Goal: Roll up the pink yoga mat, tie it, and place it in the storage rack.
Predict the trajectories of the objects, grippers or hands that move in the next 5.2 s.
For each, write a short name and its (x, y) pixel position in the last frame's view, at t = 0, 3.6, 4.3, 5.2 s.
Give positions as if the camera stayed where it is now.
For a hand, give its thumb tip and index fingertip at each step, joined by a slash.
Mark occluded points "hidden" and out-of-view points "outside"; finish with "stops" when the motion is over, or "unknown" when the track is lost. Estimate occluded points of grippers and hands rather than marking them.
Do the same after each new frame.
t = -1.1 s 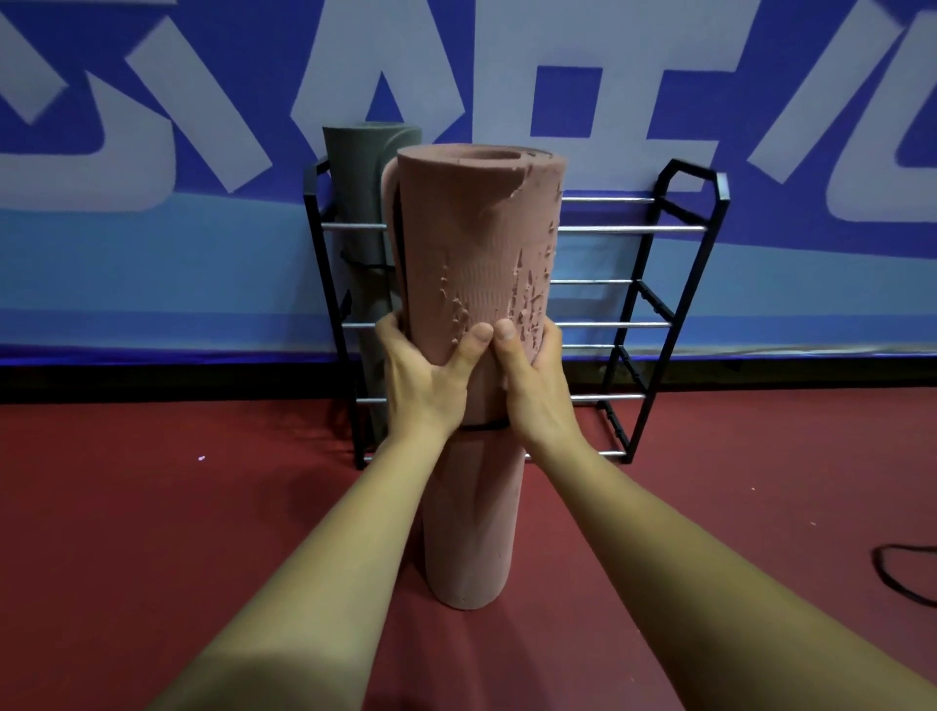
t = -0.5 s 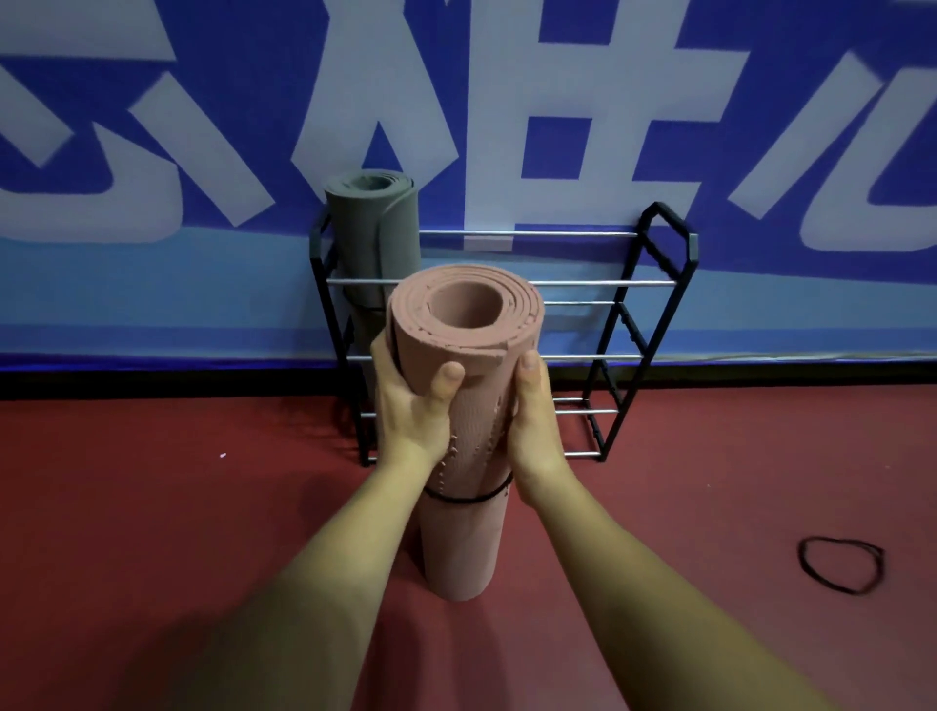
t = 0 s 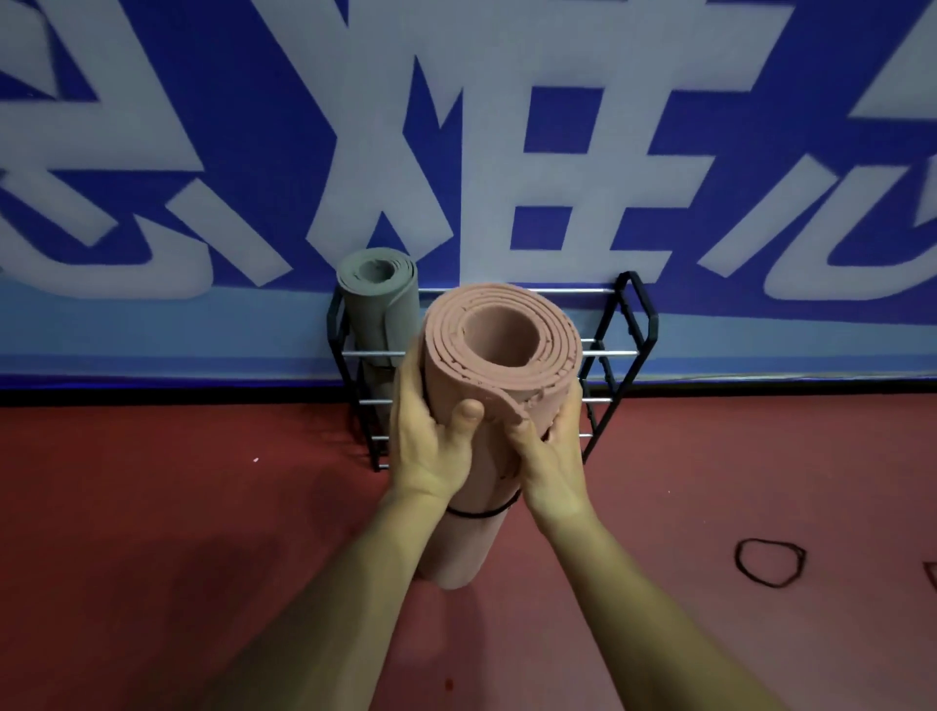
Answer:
pink yoga mat: (486, 425) (471, 289) (466, 351) (462, 361)
left hand: (471, 382)/(431, 333) (454, 118)/(410, 142) (452, 272)/(416, 243) (440, 274)/(428, 263)
right hand: (507, 400)/(544, 350) (475, 134)/(488, 124) (466, 257)/(476, 250) (466, 267)/(486, 255)

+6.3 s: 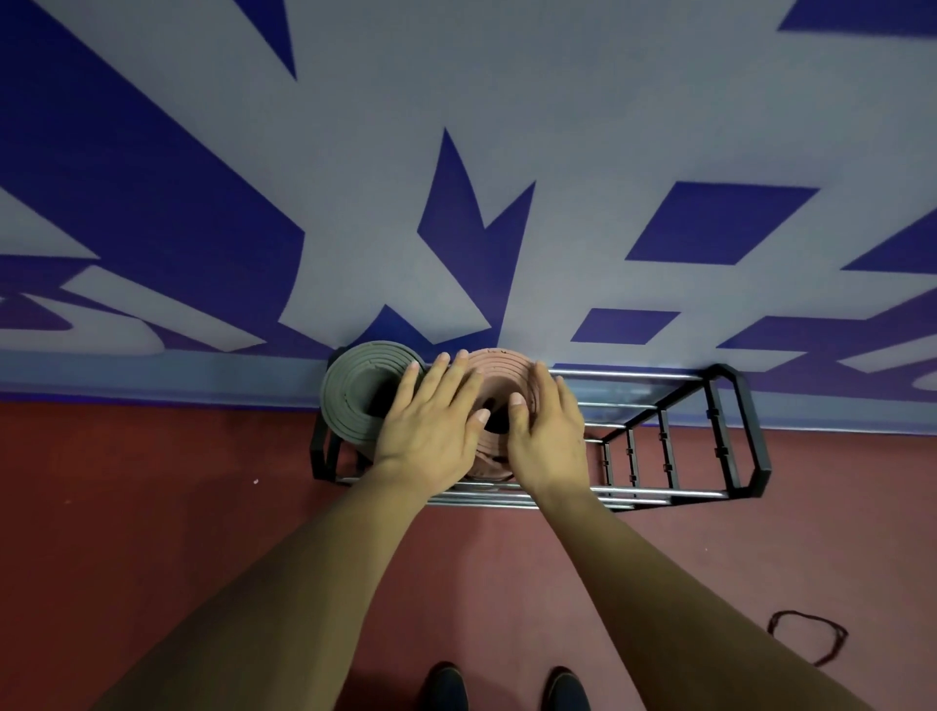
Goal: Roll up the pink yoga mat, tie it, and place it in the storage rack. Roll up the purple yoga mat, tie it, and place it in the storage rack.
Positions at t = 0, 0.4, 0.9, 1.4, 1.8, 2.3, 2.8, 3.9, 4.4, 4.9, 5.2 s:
pink yoga mat: (495, 410) (480, 378) (480, 378) (480, 378) (480, 378) (480, 378) (480, 378) (480, 378) hidden hidden hidden
left hand: (484, 408)/(473, 364) (488, 431)/(472, 376) (589, 619)/(566, 514) outside unknown
right hand: (520, 393)/(540, 360) (532, 420)/(546, 383) (642, 613)/(657, 528) outside unknown

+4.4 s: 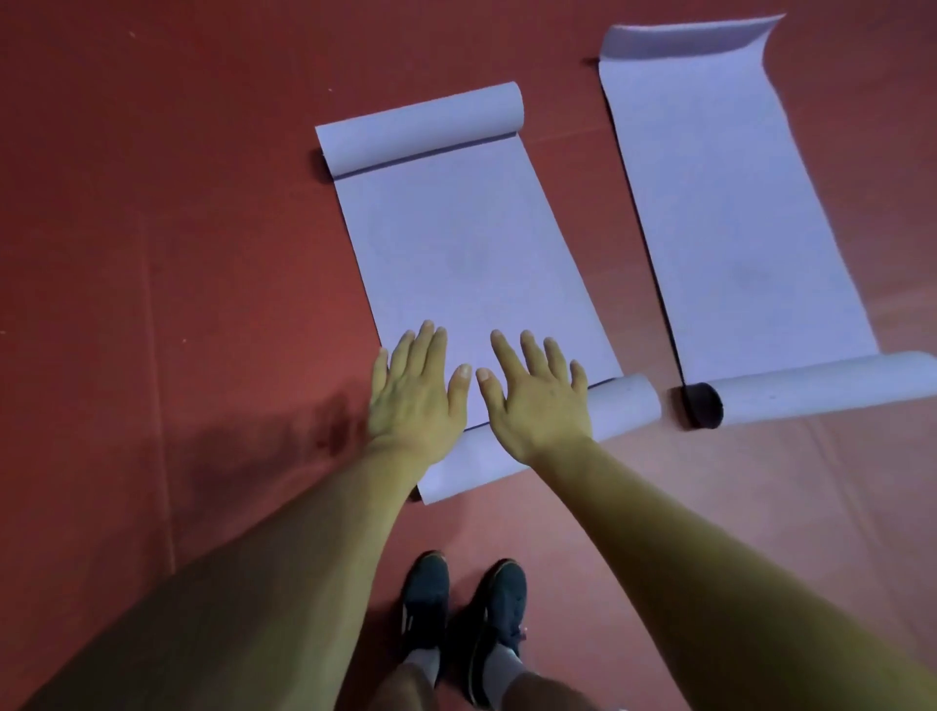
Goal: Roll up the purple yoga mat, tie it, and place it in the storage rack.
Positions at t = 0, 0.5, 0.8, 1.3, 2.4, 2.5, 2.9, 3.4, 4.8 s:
purple yoga mat: (468, 271) (468, 271) (468, 271) (479, 302) (498, 366) (499, 375) (508, 395) (512, 405) (515, 417)
left hand: (459, 364)/(435, 329) (561, 428)/(525, 395) (557, 463)/(529, 438) (532, 451)/(513, 429) (577, 561)/(560, 550) (582, 575)/(566, 558) (580, 596)/(568, 575) (591, 616)/(573, 595) (584, 600)/(574, 593)
right hand: (486, 371)/(500, 331) (572, 426)/(567, 391) (577, 461)/(573, 434) (546, 451)/(550, 433) (592, 547)/(593, 531) (593, 562)/(599, 546) (600, 602)/(597, 570) (609, 615)/(603, 592) (598, 601)/(594, 587)

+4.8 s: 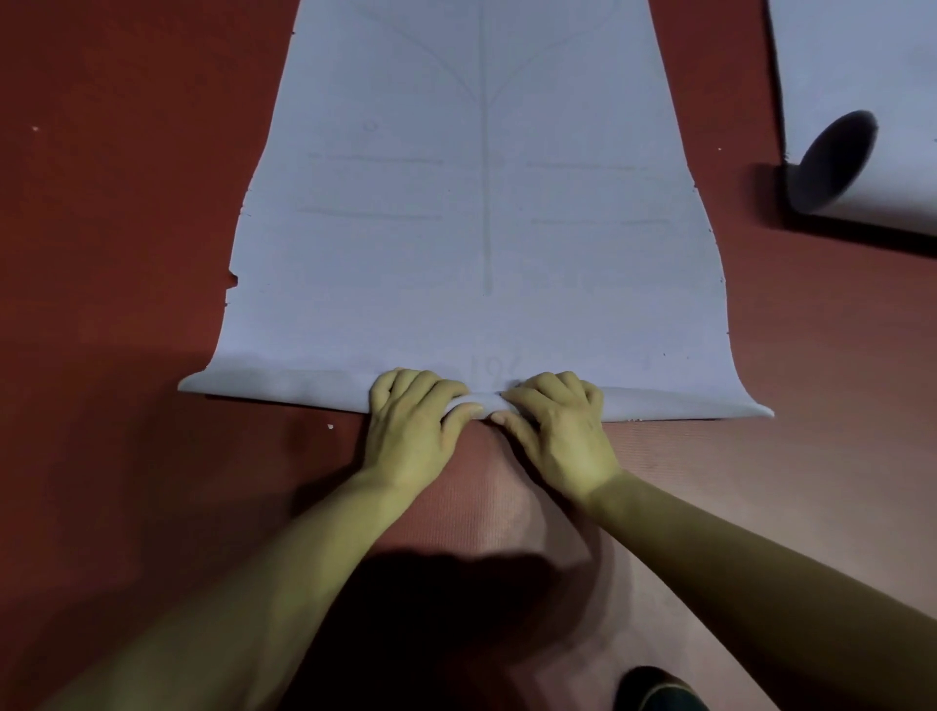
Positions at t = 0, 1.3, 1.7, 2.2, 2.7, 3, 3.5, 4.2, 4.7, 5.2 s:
purple yoga mat: (480, 183) (481, 149) (484, 152) (489, 145) (488, 145) (487, 143) (489, 132) (488, 123) stops
left hand: (471, 400)/(458, 393) (477, 378)/(462, 373) (478, 374)/(463, 374) (484, 383)/(470, 363) (480, 371)/(469, 357) (476, 375)/(468, 356) (477, 369)/(467, 346) (478, 350)/(473, 332) (480, 344)/(472, 318) (476, 327)/(475, 312)
right hand: (499, 408)/(503, 400) (500, 378)/(497, 361) (500, 392)/(506, 374) (511, 383)/(510, 375) (510, 381)/(515, 366) (509, 366)/(504, 351) (508, 362)/(506, 354) (510, 345)/(506, 334) (508, 335)/(504, 328) (502, 334)/(511, 321)

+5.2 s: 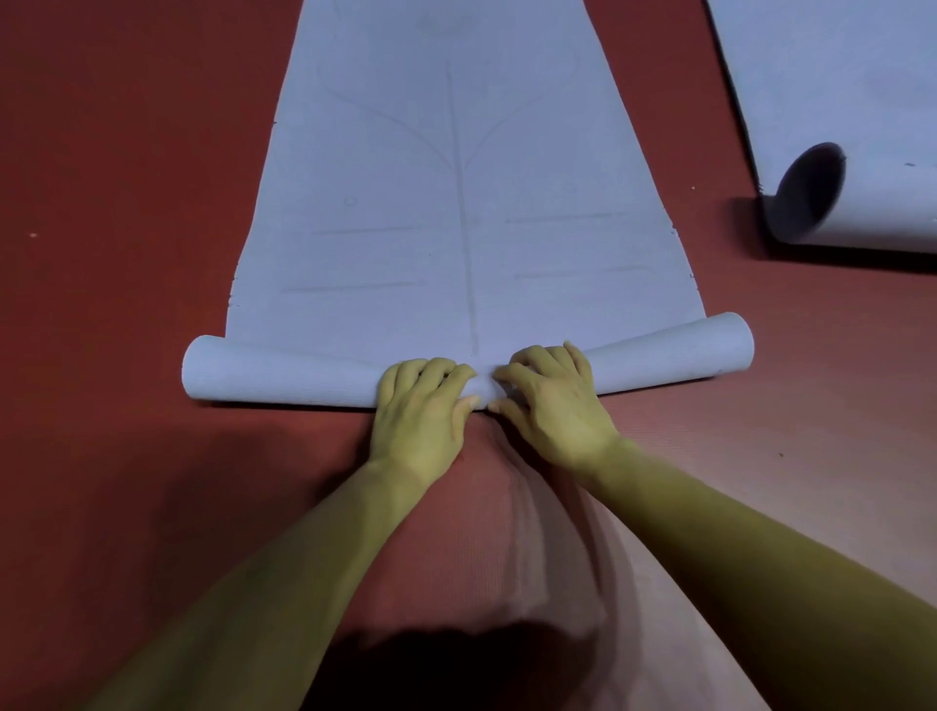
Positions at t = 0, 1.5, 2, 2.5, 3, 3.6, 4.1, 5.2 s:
purple yoga mat: (460, 194) (457, 185) (442, 158) (430, 122) (443, 142) (447, 140) stops
left hand: (465, 393)/(464, 376) (467, 367)/(458, 348) (448, 353)/(450, 332) (449, 339)/(455, 323) (447, 342)/(439, 328) (453, 333)/(441, 318) (451, 308)/(437, 293) (455, 298)/(437, 283)
right hand: (493, 398)/(502, 381) (490, 367)/(499, 344) (490, 348)/(496, 336) (482, 367)/(490, 339) (482, 333)/(487, 316) (483, 323)/(492, 302) (478, 314)/(491, 294) (475, 295)/(485, 276)

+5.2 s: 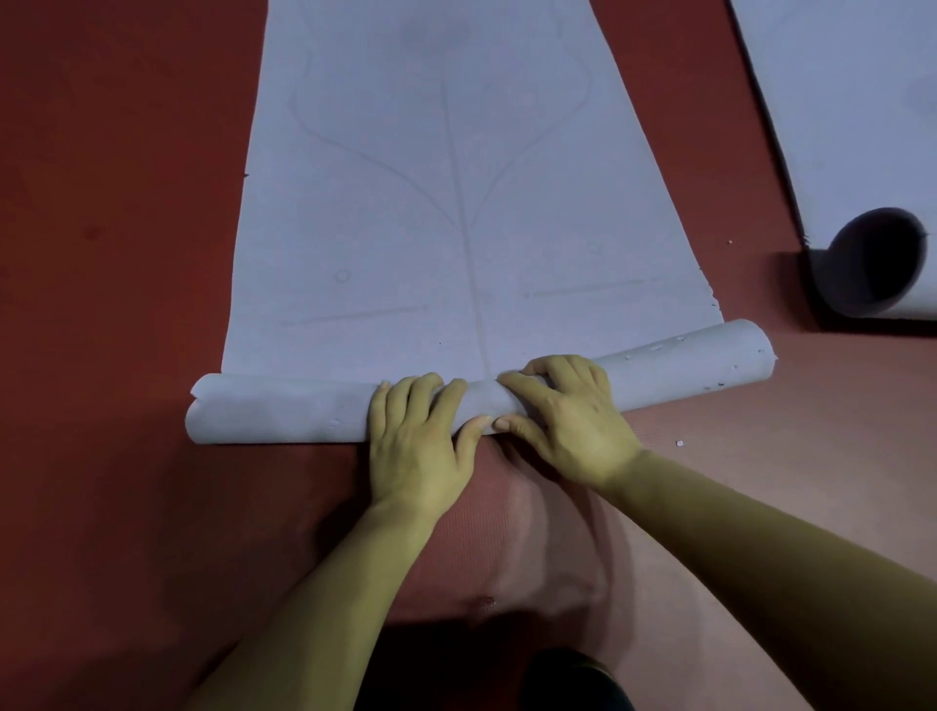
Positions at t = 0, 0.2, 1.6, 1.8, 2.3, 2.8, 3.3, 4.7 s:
purple yoga mat: (463, 220) (463, 220) (455, 205) (454, 201) (453, 189) (453, 178) (458, 173) (454, 136)
left hand: (476, 412)/(452, 387) (472, 402)/(451, 381) (455, 372)/(436, 342) (456, 371)/(444, 346) (453, 365)/(439, 337) (458, 350)/(439, 320) (456, 342)/(444, 315) (457, 289)/(439, 267)
right hand: (500, 413)/(507, 376) (494, 411)/(510, 368) (476, 381)/(500, 349) (475, 373)/(498, 340) (480, 359)/(494, 327) (486, 346)/(493, 318) (487, 338)/(498, 304) (490, 303)/(496, 263)

